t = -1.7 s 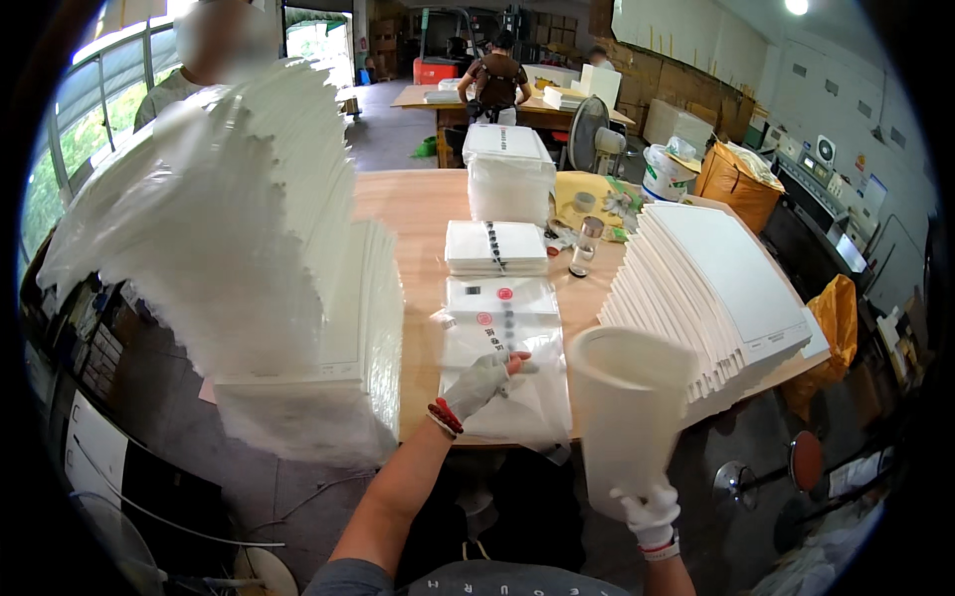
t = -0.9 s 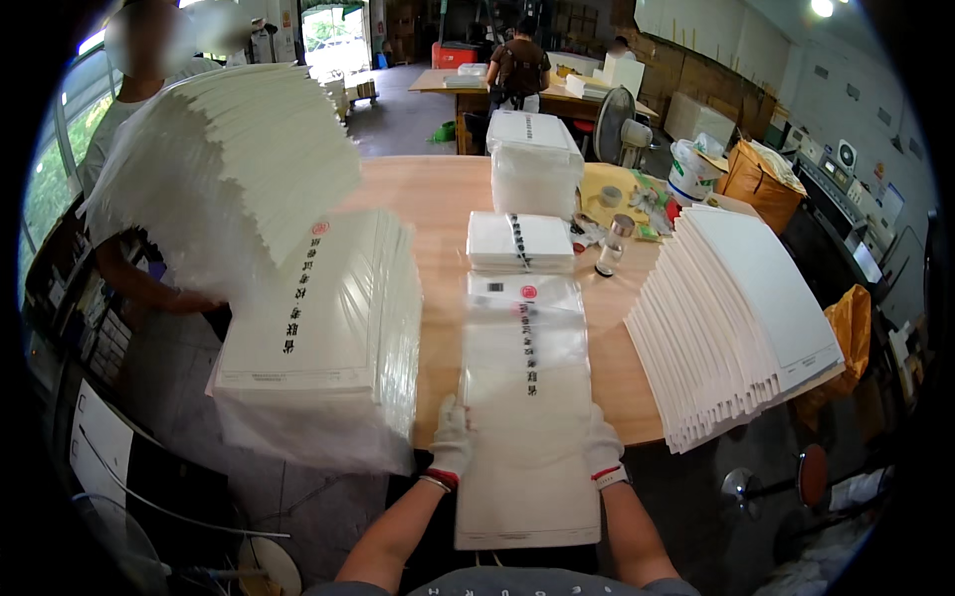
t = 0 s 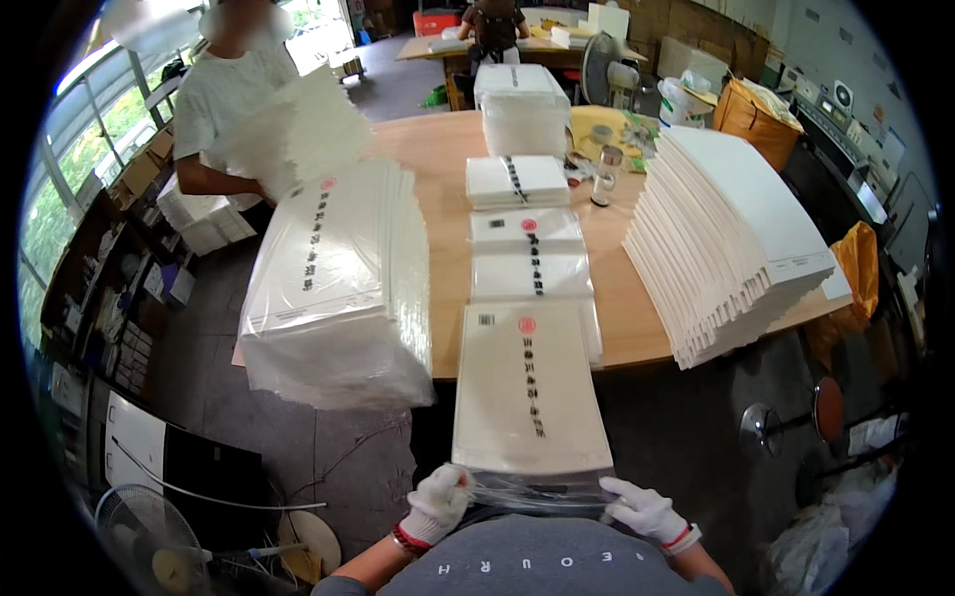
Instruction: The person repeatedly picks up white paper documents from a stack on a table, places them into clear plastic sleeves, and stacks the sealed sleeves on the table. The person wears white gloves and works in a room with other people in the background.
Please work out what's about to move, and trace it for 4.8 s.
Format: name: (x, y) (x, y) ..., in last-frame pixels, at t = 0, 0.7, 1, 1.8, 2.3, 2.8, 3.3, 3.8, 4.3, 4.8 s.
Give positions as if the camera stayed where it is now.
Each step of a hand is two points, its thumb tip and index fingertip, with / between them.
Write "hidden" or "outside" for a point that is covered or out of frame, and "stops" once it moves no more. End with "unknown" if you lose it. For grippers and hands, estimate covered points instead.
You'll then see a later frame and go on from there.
white paper document: (530, 387) (306, 230) (322, 245) stops
clear printed plastic sleeve: (530, 396) (306, 243) (321, 251) stops
white paper document: (749, 197) (749, 197) (749, 197) (749, 197) (749, 197) (749, 197) (745, 180) (699, 329) (715, 325) (578, 370)
clear printed plastic sleeve: (533, 268) (533, 268) (533, 268) (536, 261) (534, 263) (527, 298) (534, 301) (534, 301) (523, 307) (538, 309)
left hand: (467, 483)/(467, 482) (235, 337)/(239, 331) (337, 410)/(341, 406) (539, 310)/(538, 312) (549, 288)/(552, 277) (535, 316)/(530, 281) (651, 389)/(661, 365) (632, 389)/(646, 336) (573, 331)/(557, 297) (622, 387)/(627, 365)
right hand: (618, 497)/(612, 478) (394, 343)/(381, 345) (446, 396)/(434, 393) (553, 325)/(544, 328) (532, 329)/(537, 321) (707, 317)/(716, 301) (786, 247)/(783, 239) (774, 363)/(764, 354) (677, 401)/(687, 382) (594, 402)/(600, 381)

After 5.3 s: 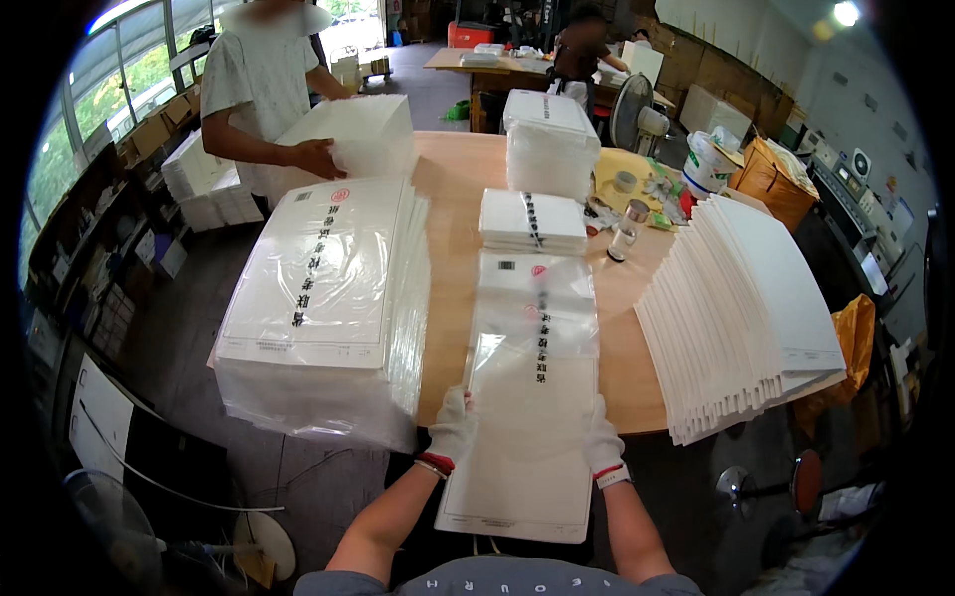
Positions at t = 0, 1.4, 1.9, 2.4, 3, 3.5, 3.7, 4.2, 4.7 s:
white paper document: (525, 440) (506, 416) (319, 270) stops
clear printed plastic sleeve: (530, 365) (507, 429) (317, 279) stops
white paper document: (776, 286) (776, 286) (776, 286) (776, 286) (776, 286) (776, 286) (776, 286) (770, 260) (716, 403)
clear printed plastic sleeve: hidden (571, 370) (571, 370) (546, 334) (550, 325) (542, 339) (543, 356) (566, 386) (566, 386)
left hand: (472, 408)/(469, 399) (462, 570)/(456, 566) (246, 407)/(252, 400) (537, 390)/(533, 382) (517, 331)/(517, 335) (545, 369)/(537, 340) (533, 388)/(528, 350) (640, 464)/(650, 441) (651, 485)/(666, 428)
right hand: (585, 422)/(602, 399) (546, 497)/(536, 477) (398, 423)/(388, 409) (550, 489)/(541, 484) (573, 403)/(593, 386) (512, 424)/(512, 412) (656, 438)/(660, 422) (807, 328)/(806, 319) (786, 453)/(773, 447)

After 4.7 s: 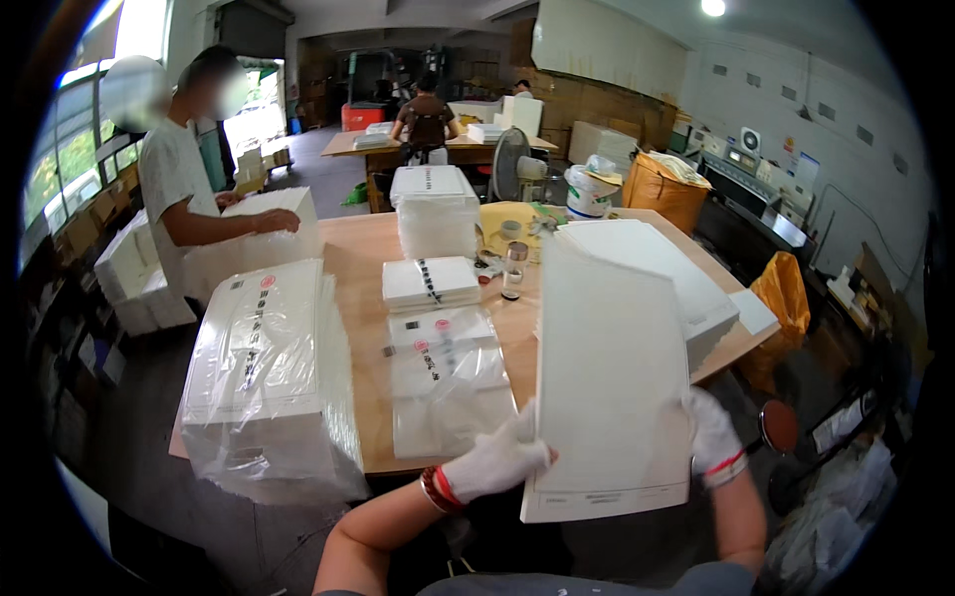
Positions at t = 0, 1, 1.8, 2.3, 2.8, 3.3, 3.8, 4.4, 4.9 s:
white paper document: (609, 380) (492, 436) (461, 489) (456, 494) (458, 474) (240, 340) stops
clear printed plastic sleeve: (445, 384) (450, 383) (446, 418) (455, 495) (459, 481) (240, 352) stops
left hand: (552, 454)/(554, 407) (520, 444)/(521, 424) (398, 482)/(384, 473) outside/(434, 578) (466, 543)/(465, 544) (173, 427)/(175, 423) (449, 457)/(448, 449) (438, 392)/(438, 397) (451, 367)/(451, 356)
right hand: (691, 395)/(678, 395) (517, 457)/(525, 448) (508, 463)/(519, 429) (538, 569)/(535, 546) (534, 541)/(527, 534) (305, 450)/(294, 454) (488, 505)/(481, 504) (464, 410)/(462, 412) (442, 420)/(439, 410)

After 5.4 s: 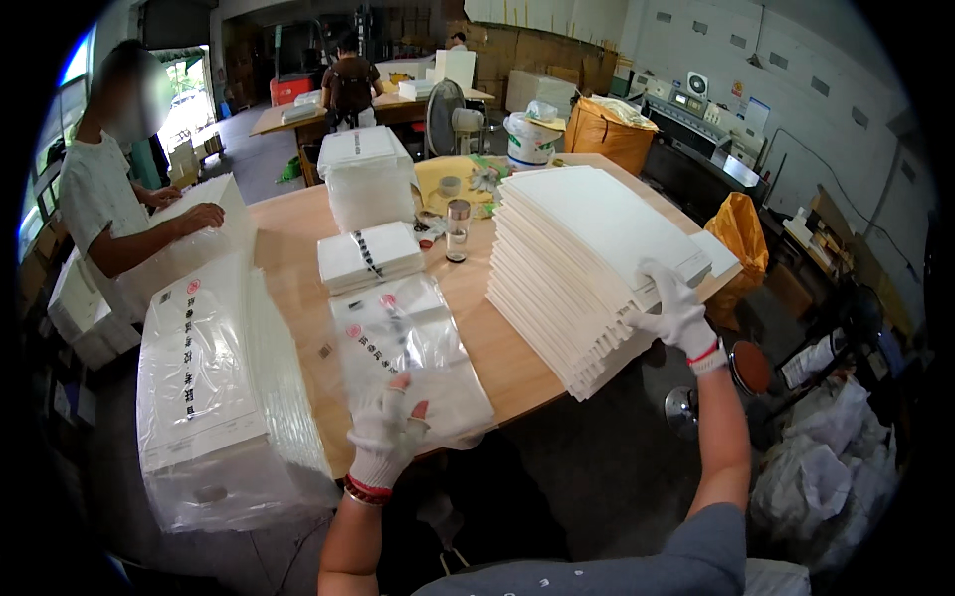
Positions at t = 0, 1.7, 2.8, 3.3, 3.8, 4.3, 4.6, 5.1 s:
white paper document: (612, 226) (451, 444) (438, 484) (425, 470) (176, 341) (194, 361) stops
clear printed plastic sleeve: (395, 372) (402, 381) (433, 482) (429, 481) (178, 360) (195, 369) stops
left hand: (419, 403)/(405, 376) (466, 439)/(462, 418) (415, 575)/(410, 570) (433, 558)/(431, 558) (140, 480)/(137, 471) (402, 471)/(400, 465) (423, 398)/(416, 401) (385, 366)/(390, 364)
right hand: (642, 301)/(652, 265) (483, 430)/(500, 401) (532, 537)/(520, 502) (549, 510)/(540, 501) (288, 461)/(277, 467) (449, 493)/(441, 493) (466, 469)/(458, 471) (466, 417)/(472, 407)

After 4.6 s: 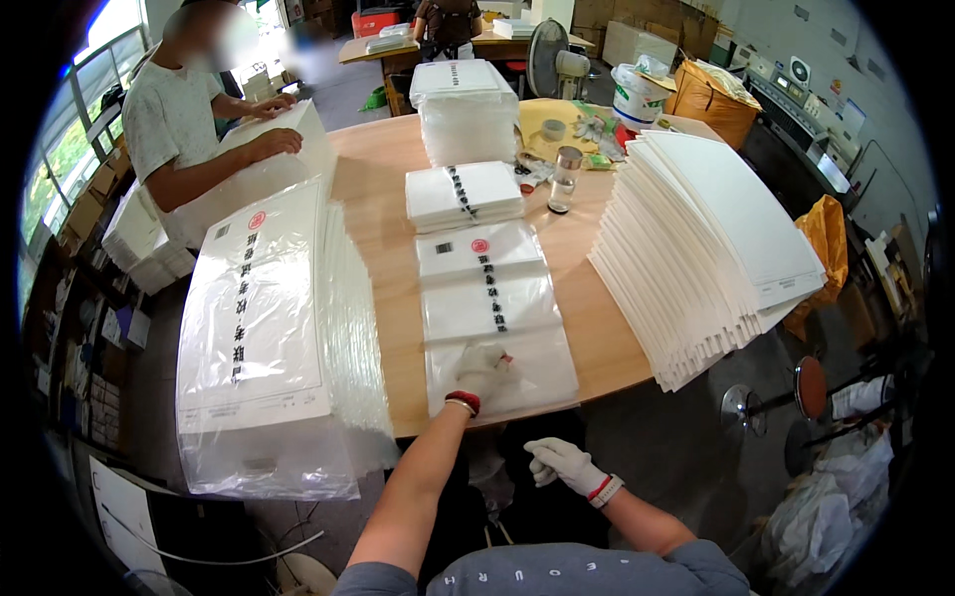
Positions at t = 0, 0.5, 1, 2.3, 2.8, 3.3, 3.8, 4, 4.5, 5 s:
white paper document: (739, 216) (739, 216) (739, 216) (691, 349) (551, 407) (507, 402) (508, 451) (512, 465) (513, 443) (234, 284)
clear printed plastic sleeve: (492, 316) (493, 319) (493, 330) (493, 356) (501, 353) (494, 333) (504, 434) (513, 469) (516, 459) (235, 306)
left hand: (508, 361)/(499, 362) (473, 322)/(479, 320) (505, 353)/(498, 326) (614, 471)/(614, 422) (589, 424)/(593, 391) (444, 383)/(442, 370) (453, 517)/(445, 514) (462, 570)/(462, 557) (534, 548)/(533, 546) (166, 438)/(166, 432)
right hand: (539, 447)/(528, 445) (551, 391)/(560, 380) (513, 415)/(509, 404) (635, 449)/(655, 418) (576, 444)/(577, 429) (555, 361)/(567, 335) (576, 501)/(582, 463) (577, 553)/(572, 535) (584, 515)/(568, 499) (352, 423)/(341, 430)

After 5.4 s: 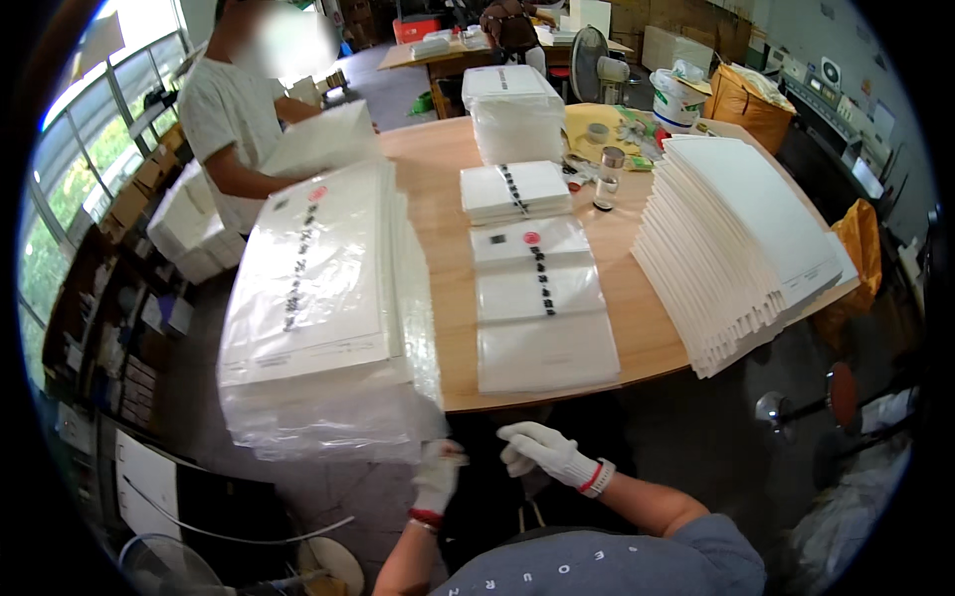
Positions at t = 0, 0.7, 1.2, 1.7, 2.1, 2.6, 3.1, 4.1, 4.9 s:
white paper document: (758, 212) (758, 212) (758, 212) (758, 212) (762, 195) (709, 334) (707, 346) (566, 387) (548, 423)
clear printed plastic sleeve: (543, 302) (547, 297) (545, 303) (552, 312) (545, 314) (545, 314) (545, 314) (545, 308) (548, 427)
left hand: (454, 453)/(456, 450) (553, 326)/(551, 328) (559, 293)/(557, 283) (563, 345)/(556, 311) (698, 405)/(700, 386) (639, 424)/(640, 366) (619, 448)/(626, 407) (514, 357)/(513, 341) (494, 518)/(483, 513)
right hand: (517, 441)/(503, 436) (567, 337)/(557, 333) (543, 346)/(545, 337) (766, 307)/(786, 271) (800, 275)/(795, 250) (762, 381)/(759, 382) (663, 420)/(673, 403) (611, 344)/(626, 325) (619, 503)/(618, 480)

